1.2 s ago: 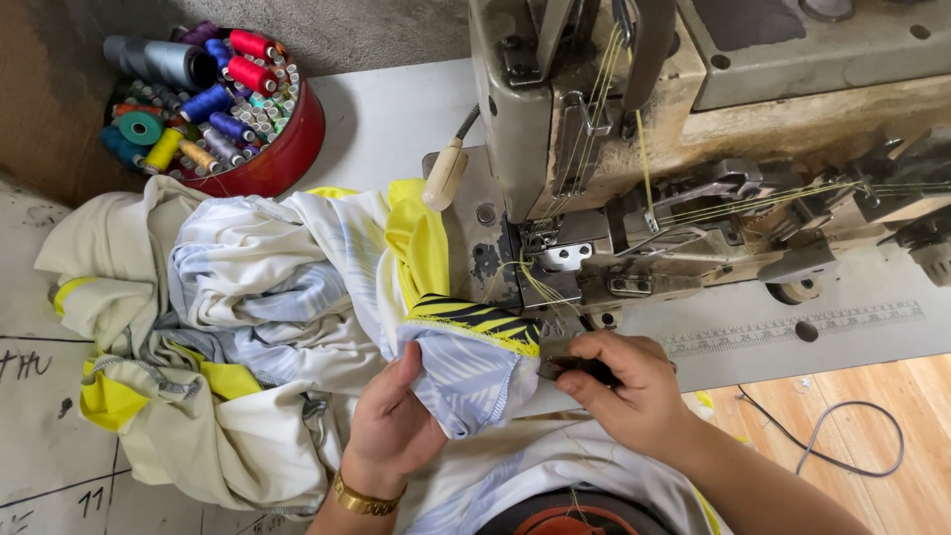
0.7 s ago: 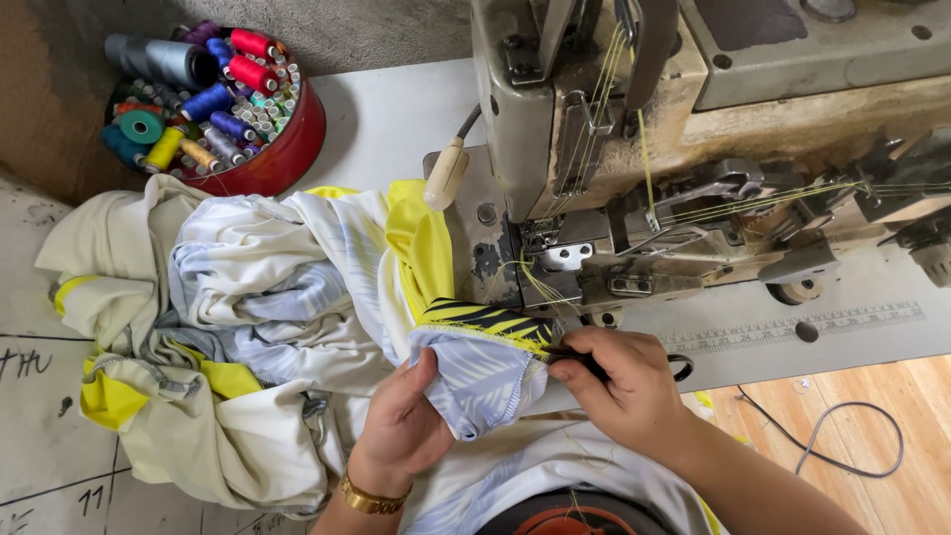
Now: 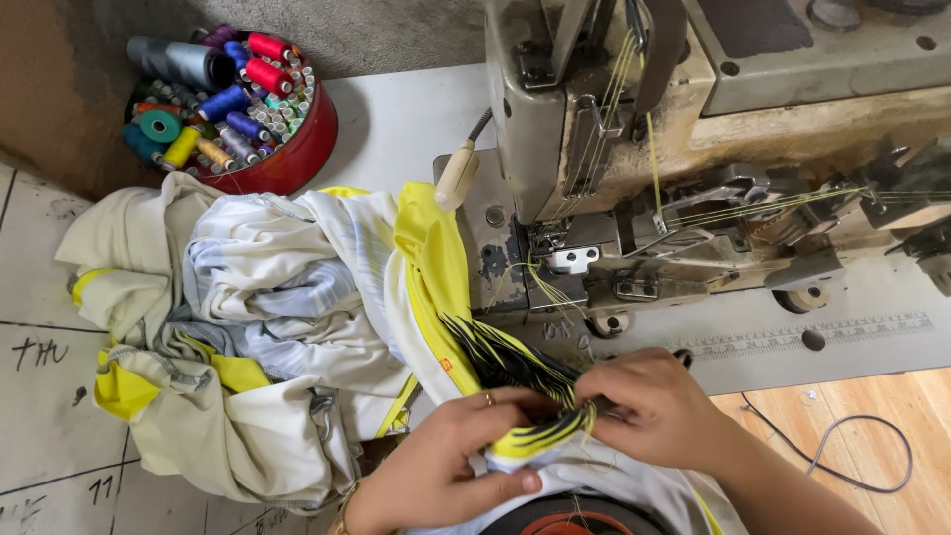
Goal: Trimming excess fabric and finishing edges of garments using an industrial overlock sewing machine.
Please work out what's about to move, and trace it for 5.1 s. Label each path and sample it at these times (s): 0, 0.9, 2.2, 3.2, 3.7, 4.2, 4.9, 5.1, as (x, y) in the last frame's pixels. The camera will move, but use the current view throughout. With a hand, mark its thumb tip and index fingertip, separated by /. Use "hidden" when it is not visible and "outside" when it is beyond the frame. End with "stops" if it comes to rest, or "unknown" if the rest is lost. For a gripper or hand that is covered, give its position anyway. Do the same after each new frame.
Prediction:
white, yellow and pale blue shirt: (468, 357) (443, 358) (450, 422) (565, 480) outside outside (544, 481) (554, 476)
black scissors: (632, 383) (719, 417) (709, 391) stops
left hand: (542, 482)/(550, 433) (407, 318)/(338, 286) (495, 517)/(500, 505) outside/(546, 445) outside (324, 529)/(274, 512) (350, 452)/(325, 449) (357, 449)/(326, 450)
right hand: (575, 409)/(580, 405) (663, 416)/(642, 391) (486, 417)/(451, 407) (600, 414)/(619, 430) outside/(536, 523) outside/(584, 512) (799, 384)/(764, 362) (815, 388)/(782, 361)

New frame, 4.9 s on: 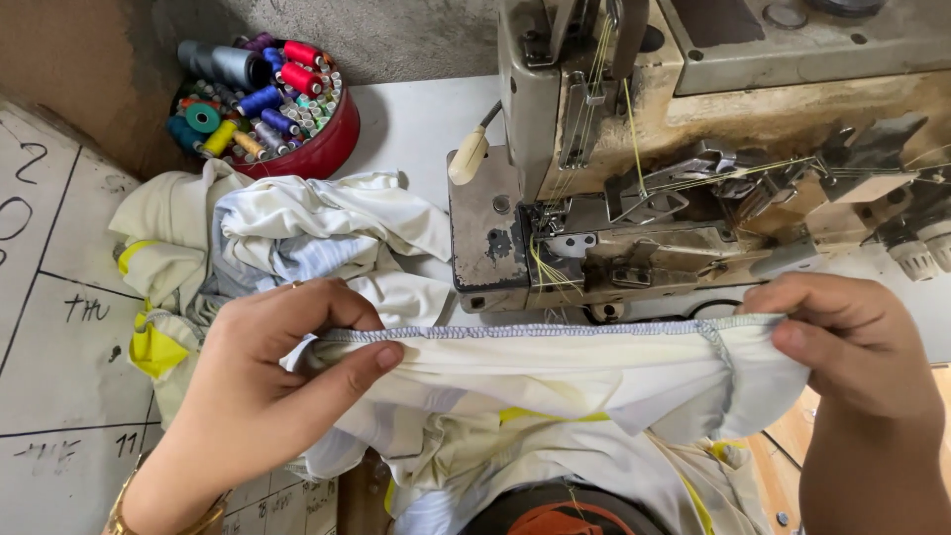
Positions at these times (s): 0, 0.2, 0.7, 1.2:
white, yellow and pale blue shirt: (550, 398) (559, 394) (440, 357) (366, 276)
left hand: (391, 346)/(369, 344) (396, 345)/(371, 345) (199, 194)/(176, 193) (152, 54)/(120, 16)
right hand: (778, 333)/(749, 317) (793, 335)/(765, 314) (693, 364)/(683, 358) (521, 353)/(536, 370)

